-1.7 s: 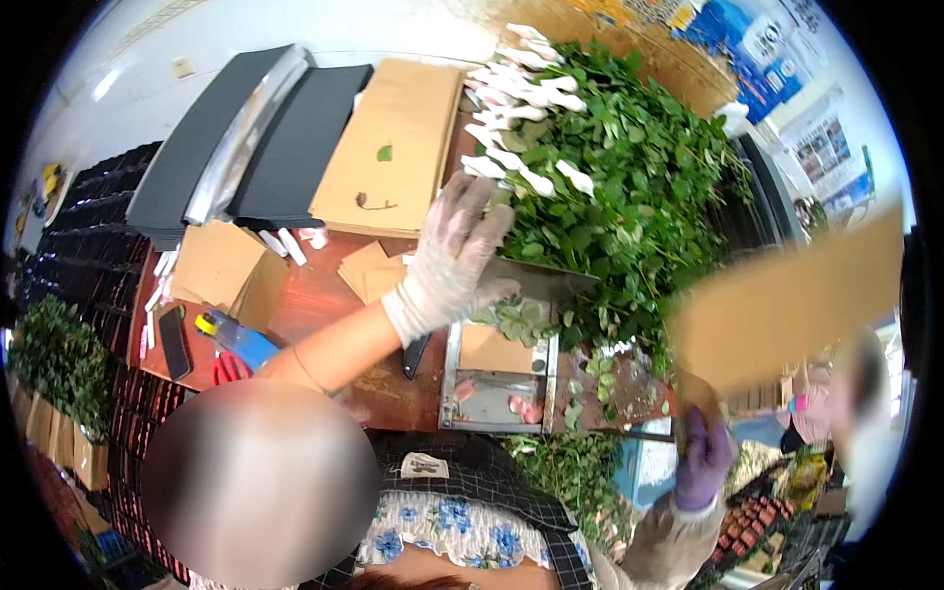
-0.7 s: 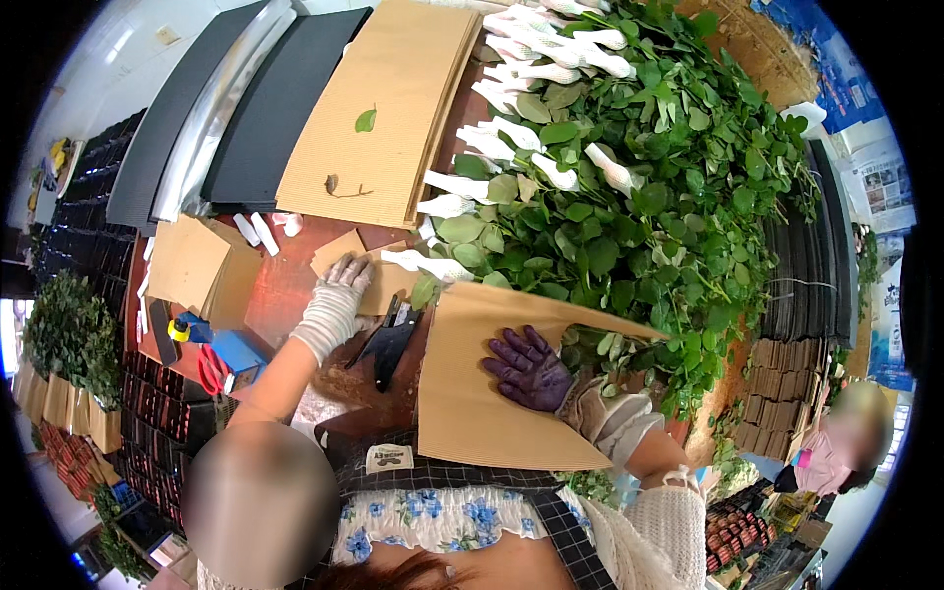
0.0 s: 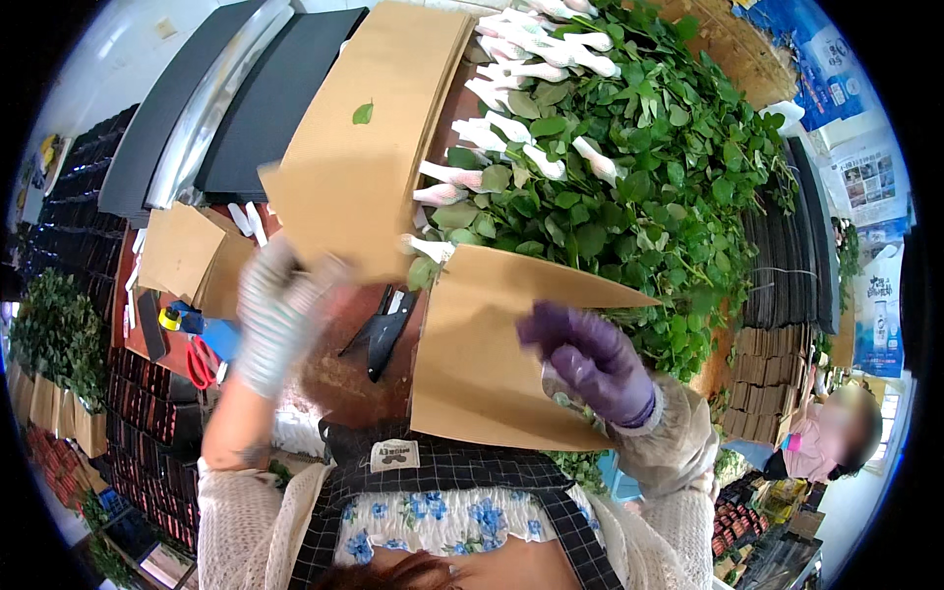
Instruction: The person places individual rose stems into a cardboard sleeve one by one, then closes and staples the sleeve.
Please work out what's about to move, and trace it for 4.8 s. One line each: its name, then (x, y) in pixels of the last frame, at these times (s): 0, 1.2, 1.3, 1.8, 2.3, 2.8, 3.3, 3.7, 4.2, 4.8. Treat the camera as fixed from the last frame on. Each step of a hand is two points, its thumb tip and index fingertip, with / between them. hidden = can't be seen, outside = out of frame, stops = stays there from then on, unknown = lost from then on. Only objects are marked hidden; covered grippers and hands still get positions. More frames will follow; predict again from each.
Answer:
large corrugated cardboard sheet: (494, 351) (510, 369) (523, 356) (523, 356) (523, 356) (523, 356) (534, 361) (509, 355) (510, 362) (518, 374)
small cardboard piece: (342, 214) (470, 332) (494, 324) (494, 324) (494, 324) (494, 324) (494, 324) (473, 318) (471, 338) (478, 323)
pink rose with leafy stem: (614, 177) (608, 187) (586, 225) (620, 272) (745, 281) (821, 293) (692, 272) (649, 275) (559, 400) (486, 382)
pink rose with leafy stem: hidden hidden hidden hidden (576, 252) (682, 262) (639, 274) stops
white mesh bud sleeve: (596, 159) (590, 163) (561, 199) (593, 242) (740, 246) (850, 270) (691, 240) (654, 244) (513, 393) (446, 369)
left hand: (345, 261)/(344, 233) (461, 371)/(473, 334) (449, 397)/(458, 374) (497, 140)/(522, 120) (497, 151)/(495, 137) (556, 214)/(577, 175) (481, 377)/(487, 368) (456, 376)/(461, 356) (460, 321)/(459, 317) (425, 370)/(415, 358)
right hand: (534, 367)/(524, 326) (627, 225)/(631, 212) (610, 249)/(611, 230) (648, 288)/(646, 263) (720, 285)/(735, 249) (782, 307)/(792, 291) (744, 312)/(750, 300) (663, 315)/(670, 299) (606, 405)/(598, 391) (518, 393)/(507, 382)

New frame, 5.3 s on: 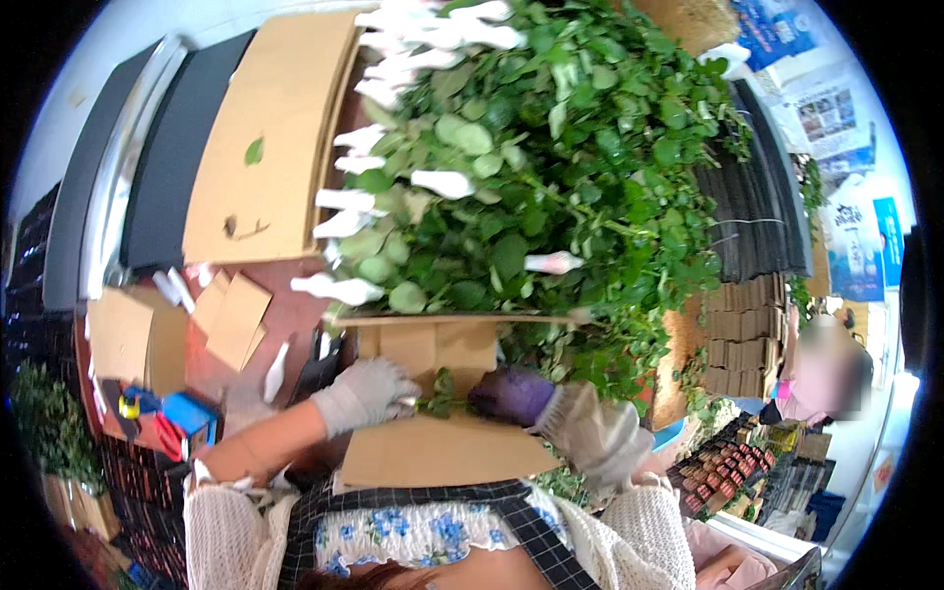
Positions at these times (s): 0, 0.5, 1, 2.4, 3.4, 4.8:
pink rose with leafy stem: hidden hidden hidden hidden (749, 90) (757, 237)
pink rose with leafy stem: hidden hidden hidden hidden (786, 73) (820, 254)
white mesh bud sleeve: hidden hidden hidden hidden (754, 53) (750, 192)
white mesh bud sleeve: hidden hidden hidden hidden (799, 38) (836, 212)
right hand: (482, 404)/(479, 393) (541, 223)/(528, 204) (525, 192)/(510, 167) (529, 316)/(515, 285) (724, 135)/(724, 112) (709, 280)/(716, 243)

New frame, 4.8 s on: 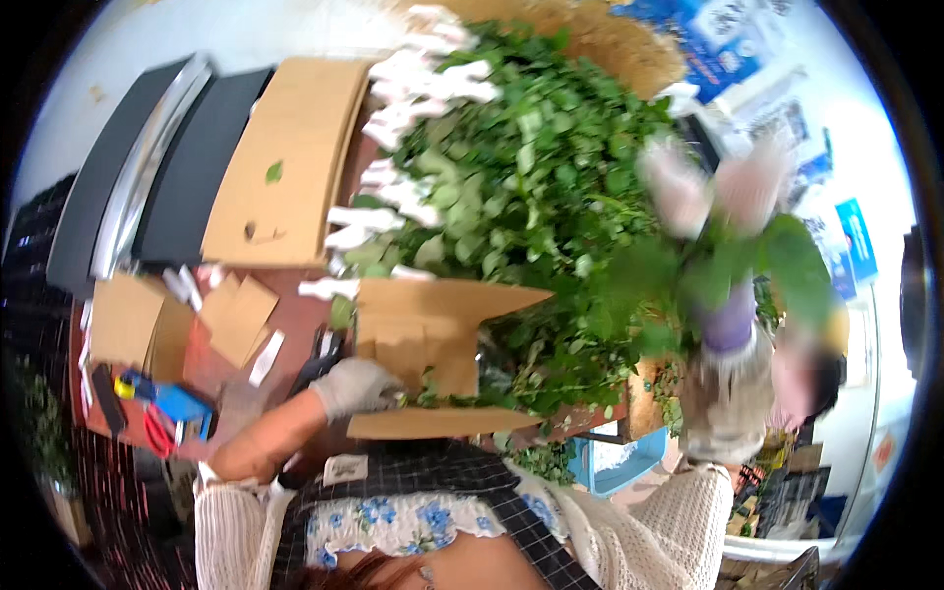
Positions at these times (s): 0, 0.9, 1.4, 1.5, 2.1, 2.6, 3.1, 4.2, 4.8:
pink rose with leafy stem: (428, 398) (425, 409) (429, 408) (428, 408) (422, 405) (413, 409) (414, 412) (418, 407) (404, 406)
pink rose with leafy stem: (686, 221) (420, 346) (473, 354) (448, 357) (434, 360) (435, 350) (439, 382) (415, 381) (402, 389)
pink rose with leafy stem: (742, 221) (429, 353) (446, 365) (449, 367) hidden hidden (443, 345) stops
white mesh bud sleeve: (674, 187) (384, 341) (434, 348) (402, 360) (385, 357) (390, 344) (395, 384) (390, 381) (322, 375)
white mesh bud sleeve: (749, 184) (405, 353) (421, 367) (424, 370) hidden hidden (413, 345) (422, 340) (422, 340)
left hand: (391, 404)/(401, 391) (394, 411)/(391, 402) (396, 411)/(398, 396) (395, 411)/(397, 396) (392, 412)/(389, 399) (390, 409)/(389, 397) (390, 409)/(388, 397) (396, 409)/(392, 397) (313, 363)/(302, 351)
right hand: (650, 261)/(654, 233) (471, 370)/(459, 352) (500, 366)/(499, 336) (504, 361)/(503, 338) (487, 374)/(489, 365) (506, 367)/(500, 344) (504, 382)/(488, 367) (430, 381)/(426, 373) (437, 393)/(416, 377)

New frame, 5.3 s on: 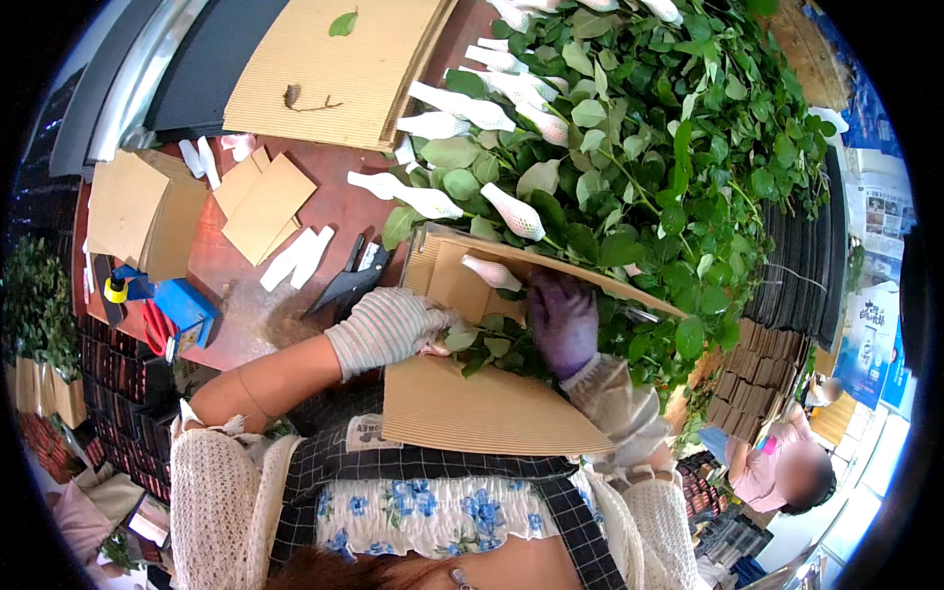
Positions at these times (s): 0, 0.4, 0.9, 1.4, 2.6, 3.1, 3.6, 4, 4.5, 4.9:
pink rose with leafy stem: (454, 351) (445, 346) (445, 346) (445, 346) (441, 348) (438, 340) (443, 344) stops
pink rose with leafy stem: (519, 286) (469, 305) (456, 299) (455, 299) hidden hidden hidden hidden hidden (454, 300)
pink rose with leafy stem: hidden hidden hidden hidden (836, 285) (489, 287) (476, 279) (736, 376) (477, 281) (463, 280)
white mesh bud sleeve: (491, 273) (443, 299) (427, 297) (369, 226) stops
white mesh bud sleeve: hidden hidden hidden hidden (792, 209) (458, 270) (443, 269) (735, 361) (447, 276) (361, 247)
left hand: (442, 346)/(446, 320) (437, 333)/(447, 304) (391, 298)/(383, 286) (425, 330)/(428, 313) (435, 340)/(448, 293) (428, 325)/(435, 290) (439, 332)/(444, 298) (447, 335)/(450, 301) (439, 310)/(448, 282) (343, 247)/(331, 243)
right hand: (538, 299)/(537, 277) (489, 321)/(478, 300) (488, 319)/(476, 295) (491, 317)/(475, 294) (847, 335)/(850, 301) (556, 297)/(556, 271) (489, 285)/(482, 261) (725, 372)/(727, 330) (490, 293)/(481, 274) (491, 298)/(477, 278)

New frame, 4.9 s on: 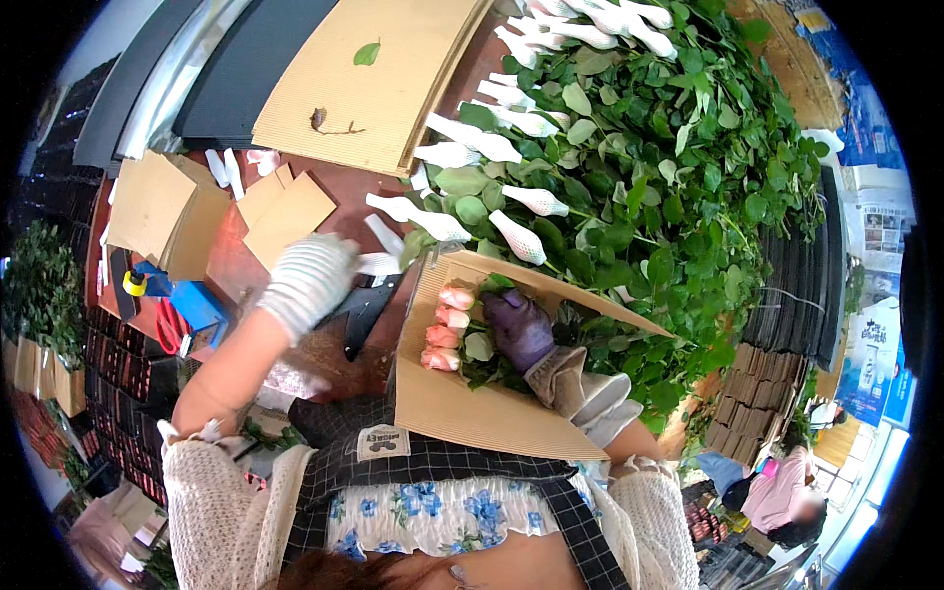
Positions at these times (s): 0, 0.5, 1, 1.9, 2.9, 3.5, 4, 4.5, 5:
large corrugated cardboard sheet: (370, 66) (370, 66) (370, 66) (370, 66) (370, 66) (370, 66) (370, 66) (383, 67) (623, 235)
pink rose with leafy stem: (569, 211) (569, 211) (556, 223) (880, 365) (489, 285) (479, 277) (470, 277) (470, 277) hidden
white mesh bud sleeve: (375, 264) (355, 218) stops
white mesh bud sleeve: (535, 201) (535, 201) (524, 209) hidden (462, 274) (346, 260) stops
left hand: (358, 263)/(347, 258) (450, 357)/(459, 316) (443, 364)/(467, 320) (456, 358)/(474, 314) (427, 271)/(431, 259) (461, 301)/(460, 280) (353, 195)/(357, 147) (344, 141)/(336, 101) (452, 322)/(460, 312)
right hand: (494, 319)/(482, 299) (491, 323)/(474, 308) (581, 232)/(566, 207) (881, 380)/(880, 371) (510, 301)/(496, 280) (514, 299)/(495, 269) (721, 425)/(705, 381) (456, 55)/(442, 84) (685, 405)/(713, 387)

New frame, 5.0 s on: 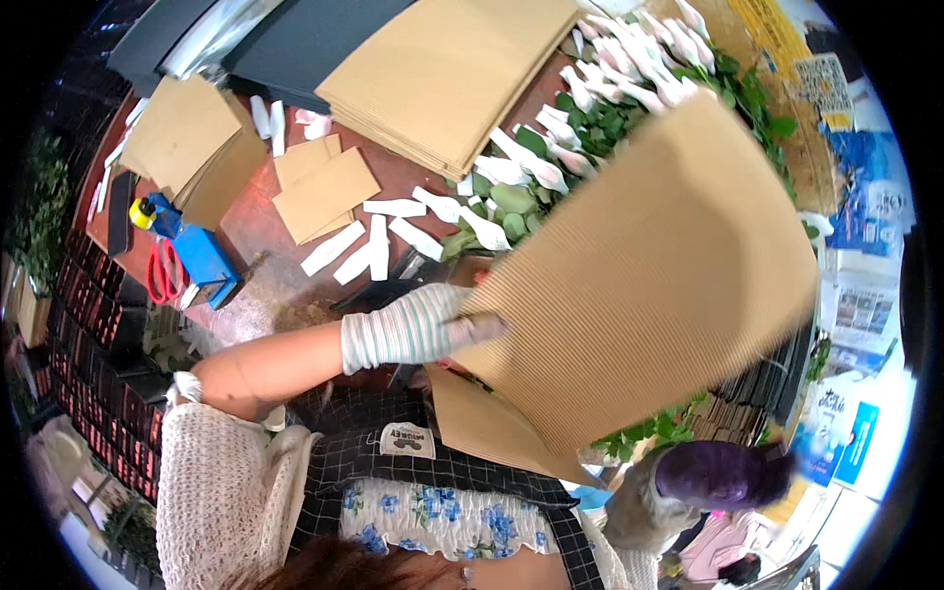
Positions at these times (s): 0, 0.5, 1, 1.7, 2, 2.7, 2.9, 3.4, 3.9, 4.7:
large corrugated cardboard sheet: (642, 280) (575, 288) (568, 309) (541, 287) (562, 282) (550, 273) (536, 268) (528, 263) (573, 251) (558, 288)
small cardboard piece: (326, 193) (326, 193) (326, 193) (378, 175) (490, 335) (505, 313) (485, 325) (481, 325) (486, 331) (486, 331)
pink rose with leafy stem: hidden hidden hidden hidden hidden hidden hidden (628, 351) (826, 409) (508, 397)
left hand: (501, 329)/(497, 322) (473, 331)/(458, 349) (425, 339)/(419, 322) (355, 181)/(356, 169) (479, 332)/(466, 323) (468, 381)/(510, 323) (467, 377)/(499, 322) (464, 377)/(495, 320) (548, 265)/(558, 279) (441, 379)/(447, 356)
right hand: (676, 432)/(702, 418) (508, 376)/(511, 337) (471, 374)/(478, 327) (480, 356)/(490, 310) (513, 356)/(516, 332) (507, 373)/(508, 343) (652, 371)/(652, 362) (628, 360)/(631, 342) (789, 456)/(799, 441) (564, 418)/(560, 405)

